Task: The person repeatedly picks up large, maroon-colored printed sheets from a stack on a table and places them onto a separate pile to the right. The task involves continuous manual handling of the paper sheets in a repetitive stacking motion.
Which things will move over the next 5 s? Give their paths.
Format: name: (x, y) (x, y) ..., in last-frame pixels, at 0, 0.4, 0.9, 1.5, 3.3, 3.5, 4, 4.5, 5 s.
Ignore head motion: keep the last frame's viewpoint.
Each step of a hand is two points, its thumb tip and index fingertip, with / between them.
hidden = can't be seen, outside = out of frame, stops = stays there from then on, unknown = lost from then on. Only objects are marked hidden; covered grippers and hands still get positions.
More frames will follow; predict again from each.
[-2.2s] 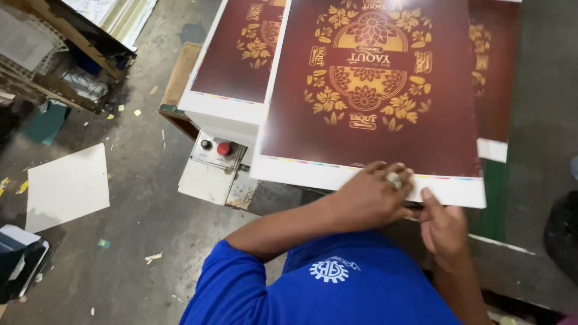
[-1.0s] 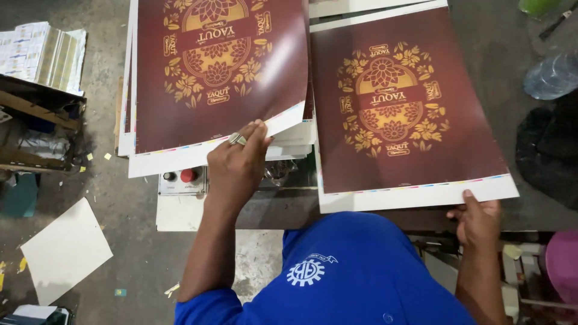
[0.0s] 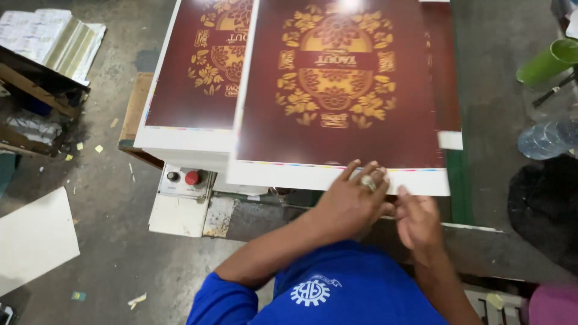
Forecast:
maroon printed sheet: (337, 68) (417, 100) (411, 134) (390, 109) (406, 10) (406, 10) hidden hidden hidden
maroon printed sheet: (206, 54) (206, 54) (245, 39) (246, 37) (423, 114) (423, 111) (403, 61) (408, 31) (408, 31)
maroon printed sheet: hidden hidden hidden hidden (250, 19) (250, 19) (250, 19) (250, 19) (243, 41)
left hand: (383, 202)/(384, 174) (295, 154)/(281, 110) (268, 110)/(265, 102) (276, 136)/(276, 128) unknown
right hand: (401, 188)/(388, 177) (482, 223)/(484, 219) (470, 238)/(473, 229) (442, 199)/(446, 191) (498, 230)/(498, 222) (491, 222)/(493, 218) (450, 153)/(446, 148) (430, 190)/(428, 173) (371, 193)/(363, 176)

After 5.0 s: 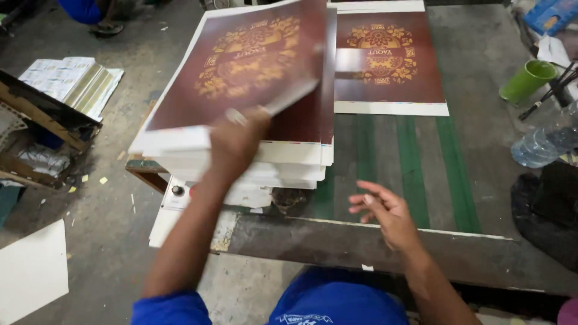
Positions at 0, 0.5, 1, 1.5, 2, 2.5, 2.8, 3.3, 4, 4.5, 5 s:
maroon printed sheet: (246, 63) (387, 102) (401, 126) (380, 77) outside outside outside hidden hidden hidden hidden
maroon printed sheet: hidden (243, 57) (245, 54) (245, 52) (276, 36) (380, 103) (410, 133) (386, 101) (418, 42) (418, 42) hidden
maroon printed sheet: hidden hidden hidden hidden (241, 54) (241, 54) (241, 54) (249, 55) (314, 52) (403, 113) (388, 121)
maroon printed sheet: hidden hidden hidden hidden hidden hidden hidden hidden (198, 45) (198, 45) (251, 49)
left hand: (266, 121)/(265, 117) (284, 159)/(274, 132) (258, 151)/(250, 130) (248, 157)/(247, 144) (302, 150)/(306, 131) (281, 156)/(267, 128) (262, 161)/(253, 129) (263, 162)/(255, 135) (362, 188)/(357, 157) (274, 166)/(256, 125) (251, 148)/(255, 125)
right hand: (367, 198)/(359, 183) (468, 226)/(473, 215) (460, 227)/(463, 221) (433, 152)/(430, 150) (378, 174)/(375, 160) (459, 213)/(465, 203) (479, 243)/(488, 232) (437, 175)/(439, 169) (376, 183)/(373, 162) (480, 244)/(484, 236) (453, 233)/(458, 223)

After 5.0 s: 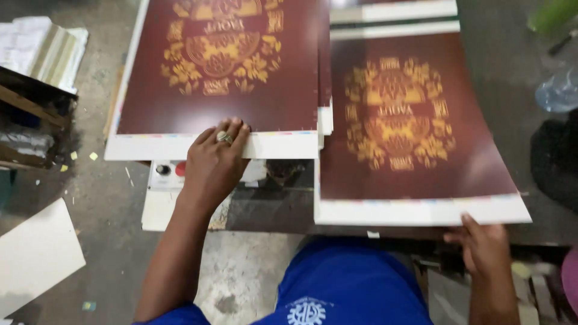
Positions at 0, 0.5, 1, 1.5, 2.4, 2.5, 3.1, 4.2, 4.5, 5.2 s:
maroon printed sheet: (397, 116) (411, 82) (411, 82) (411, 82) hidden hidden hidden hidden hidden hidden
maroon printed sheet: (224, 36) (228, 51) (302, 102) (435, 109) (405, 103) (404, 90) (442, 64) (442, 64) hidden hidden
maroon printed sheet: hidden hidden (173, 86) (173, 86) (239, 58) (239, 61) (311, 95) (408, 140) (398, 110) (392, 71)
maroon printed sheet: hidden hidden hidden hidden hidden hidden (167, 70) (229, 55) (222, 43) (222, 61)
left hand: (242, 149)/(243, 123) (230, 145)/(232, 127) (345, 229)/(344, 197) (274, 166)/(253, 128) (247, 151)/(251, 137) (246, 152)/(251, 138) (341, 195)/(347, 173) (265, 139)/(259, 124) (264, 155)/(258, 133) (264, 149)/(266, 133)
right hand: (467, 216)/(471, 204) (452, 180)/(451, 169) (379, 203)/(373, 190) (519, 228)/(532, 207) (461, 181)/(468, 172) (455, 167)/(461, 157) (384, 193)/(383, 170) (467, 223)/(477, 210) (445, 189)/(451, 179) (424, 174)/(430, 160)

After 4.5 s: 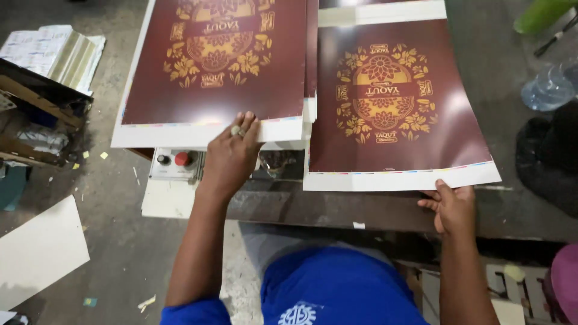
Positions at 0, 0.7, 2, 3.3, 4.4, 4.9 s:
maroon printed sheet: (385, 95) (377, 55) (377, 55) hidden hidden hidden
maroon printed sheet: (219, 32) (218, 44) (401, 131) hidden (385, 5) hidden
maroon printed sheet: hidden hidden (220, 42) (363, 83) (390, 99) (392, 64)
maroon printed sheet: hidden hidden hidden (215, 48) (221, 38) (247, 43)
left hand: (260, 143)/(254, 120) (259, 134)/(259, 116) (255, 146)/(247, 124) (287, 165)/(282, 137) (240, 136)/(243, 117) (287, 157)/(290, 131)
right hand: (439, 183)/(445, 173) (419, 167)/(425, 154) (487, 228)/(499, 213) (468, 195)/(475, 185) (458, 189)/(466, 179) (420, 180)/(425, 164)

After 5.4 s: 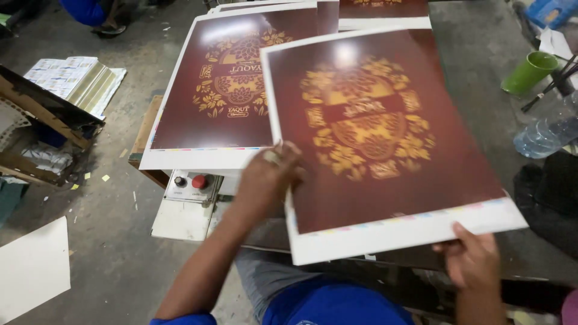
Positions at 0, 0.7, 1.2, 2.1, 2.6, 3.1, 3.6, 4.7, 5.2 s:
maroon printed sheet: (366, 117) (412, 160) (393, 129) (398, 86) (402, 52) hidden hidden hidden hidden
maroon printed sheet: (235, 74) (246, 68) (249, 69) (359, 109) (416, 150) (410, 156) (395, 117) hidden hidden
maroon printed sheet: hidden hidden hidden (238, 70) (252, 66) (267, 69) (266, 82) (430, 140) (405, 155)
left hand: (304, 181)/(301, 151) (262, 155)/(260, 132) (247, 147)/(252, 128) (323, 189)/(318, 161) (271, 166)/(261, 131) (267, 146)/(272, 128) (284, 165)/(284, 147) (181, 173)/(172, 171) (184, 168)/(176, 168)
right hand: (456, 225)/(460, 209) (483, 265)/(490, 253) (446, 212)/(451, 204) (444, 220)/(446, 207) (503, 272)/(506, 258) (479, 263)/(484, 252) (457, 203)/(460, 194) (502, 270)/(504, 260) (473, 261)/(484, 250)

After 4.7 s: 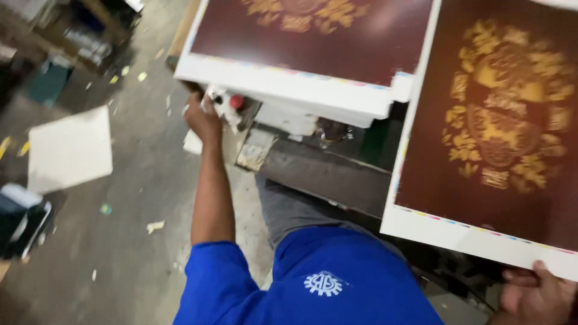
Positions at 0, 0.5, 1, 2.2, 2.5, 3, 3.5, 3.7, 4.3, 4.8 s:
maroon printed sheet: (504, 110) (467, 122) (463, 92) (573, 13) hidden hidden hidden hidden hidden hidden
maroon printed sheet: (307, 18) (307, 18) (307, 18) outside (543, 34) (534, 98) (561, 24) outside outside hidden
maroon printed sheet: hidden hidden hidden outside outside outside outside outside (425, 43) (493, 106)
maroon printed sheet: hidden hidden hidden hidden hidden hidden hidden (389, 21) (389, 21) outside
left hand: (207, 97)/(198, 93) (211, 92)/(202, 90) (184, 103)/(161, 100) (360, 134)/(380, 107) (366, 159)/(371, 124) (296, 96)/(299, 79) (289, 104)/(293, 87) (279, 82)/(288, 63) (363, 148)/(355, 127) (290, 89)/(299, 73)
right hand: (529, 264)/(535, 255) (501, 250)/(518, 242) (492, 204)/(507, 196) (399, 171)/(403, 143) (486, 190)/(501, 175) (503, 224)/(510, 216) (484, 135)/(482, 131) (474, 140)/(477, 131) (489, 183)/(496, 168) (518, 248)/(524, 241)

